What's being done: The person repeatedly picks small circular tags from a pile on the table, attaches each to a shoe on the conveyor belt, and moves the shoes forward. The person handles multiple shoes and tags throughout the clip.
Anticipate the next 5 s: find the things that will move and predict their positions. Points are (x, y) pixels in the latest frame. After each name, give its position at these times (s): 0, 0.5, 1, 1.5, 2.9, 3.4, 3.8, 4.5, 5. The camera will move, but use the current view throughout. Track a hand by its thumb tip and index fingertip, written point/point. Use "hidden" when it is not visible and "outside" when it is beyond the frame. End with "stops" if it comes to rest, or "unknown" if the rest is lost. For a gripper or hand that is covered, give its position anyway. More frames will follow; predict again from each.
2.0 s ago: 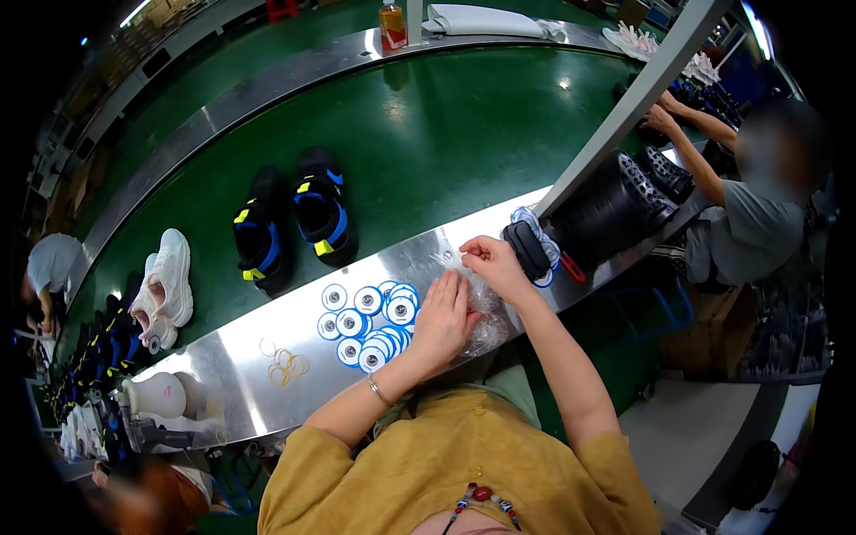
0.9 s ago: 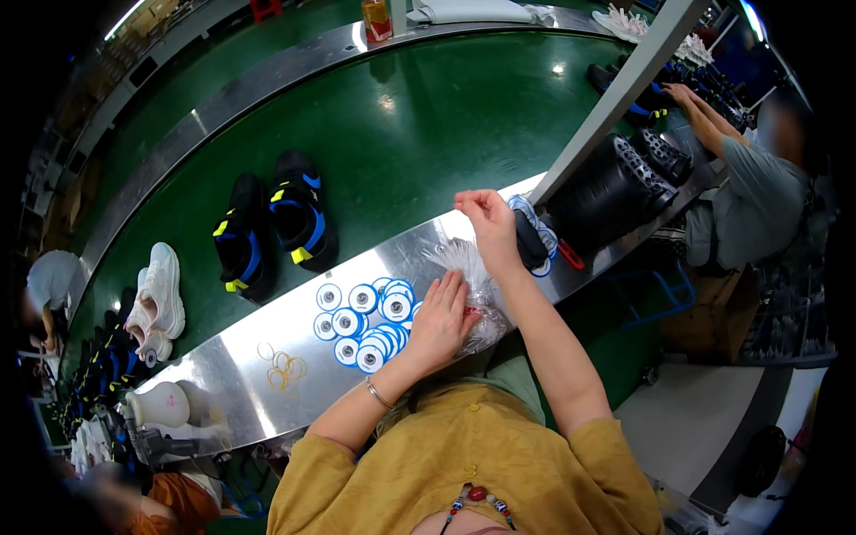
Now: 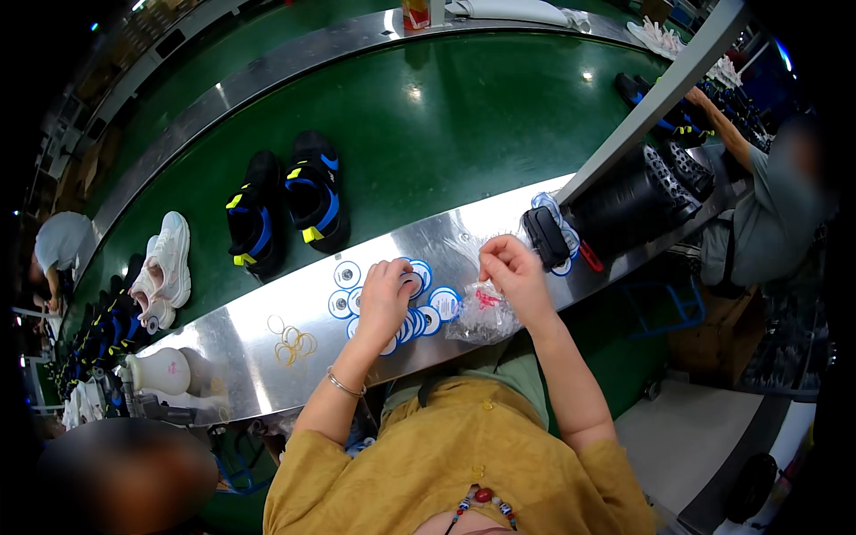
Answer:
round blue and white tag: (408, 278) (401, 277) (410, 272) (419, 272) (482, 265) (487, 260) (474, 259) (476, 249) (477, 245)
clear plastic tag fastener: (480, 254) (432, 276) (419, 268) (426, 265) (483, 257) (489, 251) (477, 251) (479, 241) (479, 237)
small stack of round blue and white tags: (367, 296) (367, 296) (367, 296) (367, 296) (367, 296) (367, 296) (367, 296) (387, 273) (386, 270)
left hand: (413, 285)/(406, 269) (407, 274)/(400, 271) (414, 273)/(409, 271) (424, 277)/(426, 274) (462, 276)/(445, 240) (456, 278)/(439, 249) (383, 284)/(363, 267) (392, 279)/(387, 257) (393, 273)/(386, 253)
right hand: (482, 258)/(481, 255) (434, 277)/(437, 278) (426, 270)/(430, 270) (428, 271)/(429, 265) (485, 256)/(485, 258) (489, 252)/(491, 255) (478, 252)/(479, 255) (480, 242)/(481, 244) (480, 237)/(481, 240)

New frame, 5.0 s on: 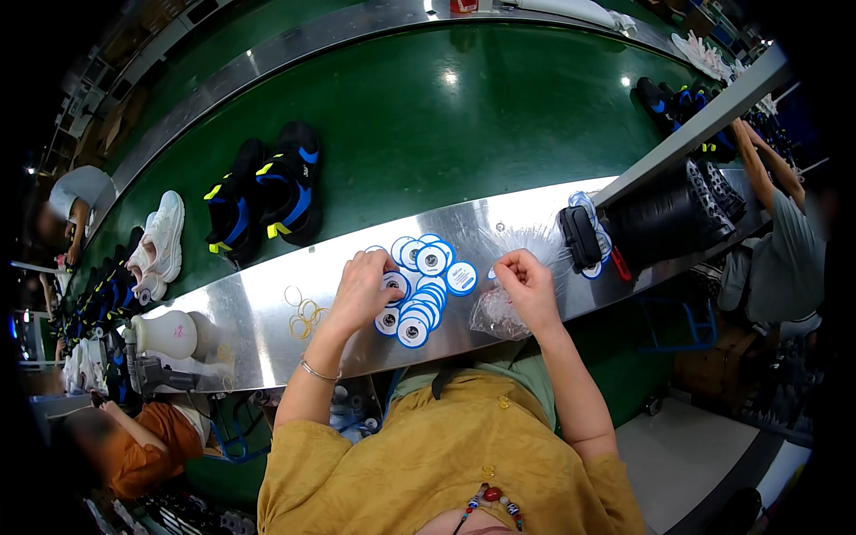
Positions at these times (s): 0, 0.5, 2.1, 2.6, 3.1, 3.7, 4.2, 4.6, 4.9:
round blue and white tag: (492, 274) (492, 270) (495, 261) (502, 258) (497, 257) (498, 254) (499, 252) (509, 253) (497, 250)
clear plastic tag fastener: (496, 266) (496, 261) (499, 252) (506, 248) (502, 247) (503, 245) (504, 242) (513, 243) (502, 240)
small stack of round blue and white tags: (395, 286) (412, 263) hidden hidden hidden hidden hidden hidden hidden
stack of round blue and white tags: (417, 322) (417, 322) (412, 286) (423, 244) (441, 249) (441, 249) (441, 249) hidden hidden
thin stack of round blue and white tags: hidden hidden (444, 286) (444, 286) (439, 281) (420, 272) (421, 258) (446, 227) (446, 227)
handful of round blue and white tags: (347, 312) (347, 312) (347, 312) (347, 312) (347, 312) (347, 312) (347, 312) (363, 276) (374, 254)
left hand: (398, 293)/(391, 271) (424, 265)/(418, 263) (415, 289)/(413, 270) (429, 246)/(420, 235) (436, 287)/(412, 272) (418, 283)/(405, 260) (423, 265)/(412, 251) (415, 240)/(407, 218) (373, 260)/(367, 241)
right hand: (497, 266)/(498, 269) (498, 264)/(499, 265) (500, 252)/(500, 255) stops

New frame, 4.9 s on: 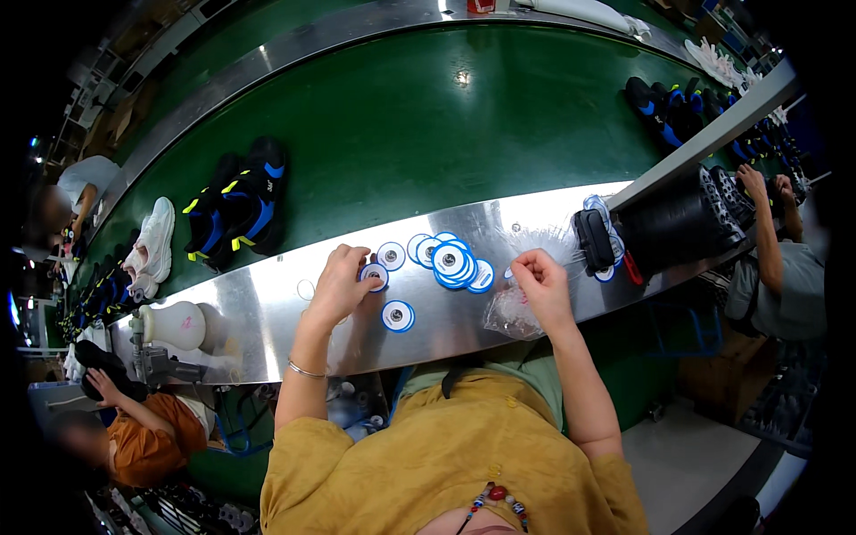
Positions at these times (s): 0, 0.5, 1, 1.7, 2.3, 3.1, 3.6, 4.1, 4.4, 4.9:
round blue and white tag: (508, 274) (508, 271) (508, 269) (504, 266) (509, 265) (520, 268) (524, 281) (574, 277) (579, 284) (582, 282)
clear plastic tag fastener: (514, 263) (513, 260) (513, 258) (509, 257) (514, 256) (524, 261) (531, 270) (580, 272) (589, 283) (588, 282)
handful of round blue and white tags: (373, 277) (379, 261) (388, 259) (395, 304) (396, 305) (446, 245) (468, 257) (496, 264) stops
left hand: (375, 280)/(369, 260) (380, 262)/(373, 246) (390, 263)/(381, 241) (397, 319)/(399, 290) (397, 315)/(395, 291) (457, 258)/(440, 221) (476, 290)/(462, 238) (497, 287)/(476, 243) (452, 325)/(435, 294) (448, 341)/(436, 322)
right hand: (514, 266)/(515, 267) (515, 262)/(515, 264) (513, 262)/(514, 263) (508, 260)/(509, 259) (514, 258)/(515, 259) (523, 262)/(523, 264) (531, 271)/(532, 272) (577, 275)/(577, 276) (584, 287)/(583, 286) (584, 285)/(584, 287)

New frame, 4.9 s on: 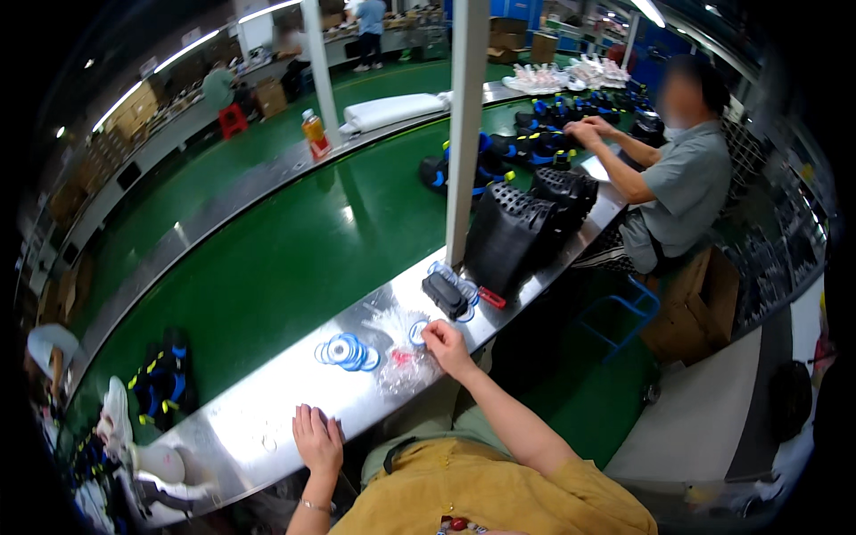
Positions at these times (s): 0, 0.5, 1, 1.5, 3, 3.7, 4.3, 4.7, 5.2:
round blue and white tag: (420, 333) (420, 329) (427, 330) (434, 308) (289, 420) stops
clear plastic tag fastener: (425, 330) (425, 325) (433, 330) hidden (291, 418) stops
left hand: (332, 423)/(315, 411) (332, 420)/(320, 411) (332, 418)/(321, 411) (330, 421)/(313, 415) outside outside outside outside (367, 532)/outside
right hand: (424, 335)/(425, 336) (423, 329)/(425, 331) (431, 331)/(432, 332) (442, 305)/(442, 305) (293, 421)/(293, 419) unknown

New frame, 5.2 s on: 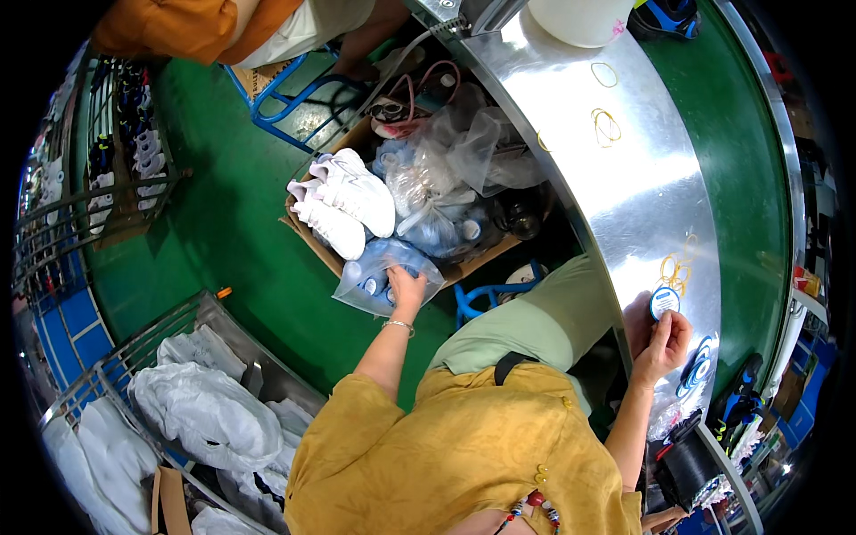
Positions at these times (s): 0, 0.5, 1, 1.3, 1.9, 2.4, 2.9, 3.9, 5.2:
round blue and white tag: (665, 304) (664, 303) (663, 302) (662, 301) (657, 299) (712, 370) (701, 356) (700, 346) (699, 341)
thick bundle of round blue and white tags: hidden (394, 265) (386, 276) (374, 282) (552, 326) (697, 366) (693, 375) (687, 367) (686, 377)
left hand: (424, 271)/(390, 257) (419, 274)/(389, 251) (403, 281)/(380, 261) (381, 287)/(368, 268) (530, 357)/(548, 261) (694, 361)/(690, 322) (690, 368)/(682, 342) (703, 333)/(669, 323) (690, 355)/(679, 341)
right hand: (667, 316)/(667, 313) (666, 315)/(665, 312) (665, 314)/(665, 311) (663, 312)/(664, 308) (657, 308)/(657, 306) (705, 378)/(707, 376) (702, 360)/(698, 357) (701, 350)/(699, 349) (706, 345)/(703, 344)

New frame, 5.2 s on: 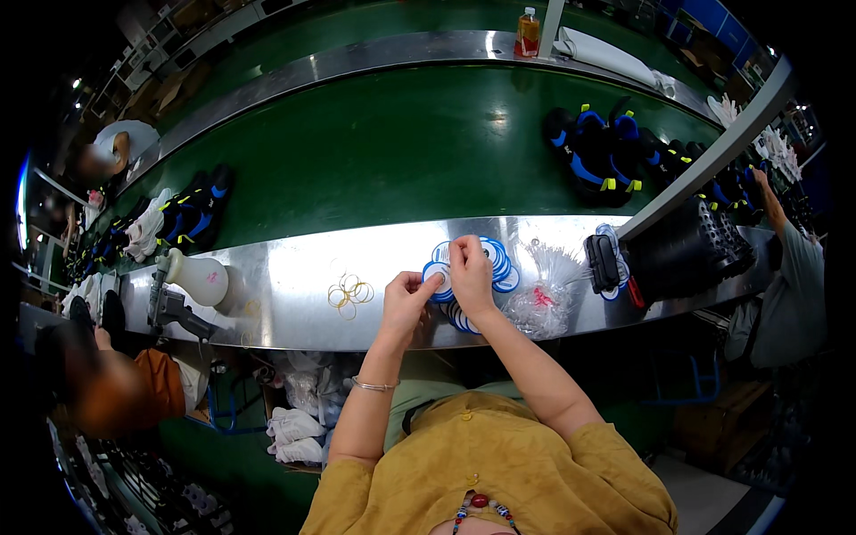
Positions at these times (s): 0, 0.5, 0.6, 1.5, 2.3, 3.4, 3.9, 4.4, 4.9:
round blue and white tag: (447, 254) (484, 231) (490, 232) (549, 276) (555, 282) (575, 289) (539, 281) (470, 291) (473, 287)
clear plastic tag fastener: hidden (504, 218) (512, 219) (565, 266) (572, 272) (590, 281) (554, 271) (498, 279) (505, 271)
thick bundle of round blue and white tags: (444, 292) (463, 308) (463, 308) (470, 314) (470, 309) (489, 254) (498, 257) stops
short stack of round blue and white tags: (436, 278) (433, 238) (435, 240) (445, 244) stops
left hand: (438, 276)/(431, 282) (433, 231)/(426, 237) (435, 231)/(425, 236) (483, 323)/(441, 288) (476, 319)/(473, 298) (495, 253)/(480, 238) (484, 264)/(481, 258) (467, 297)/(467, 298) (468, 290)/(470, 291)
right hand: (455, 245)/(456, 247) (501, 225)/(498, 228) (509, 227)/(506, 229) (564, 271)/(562, 271) (570, 277)/(569, 278) (589, 283)/(588, 286) (552, 275)/(552, 274) (500, 283)/(500, 283) (502, 273)/(501, 273)

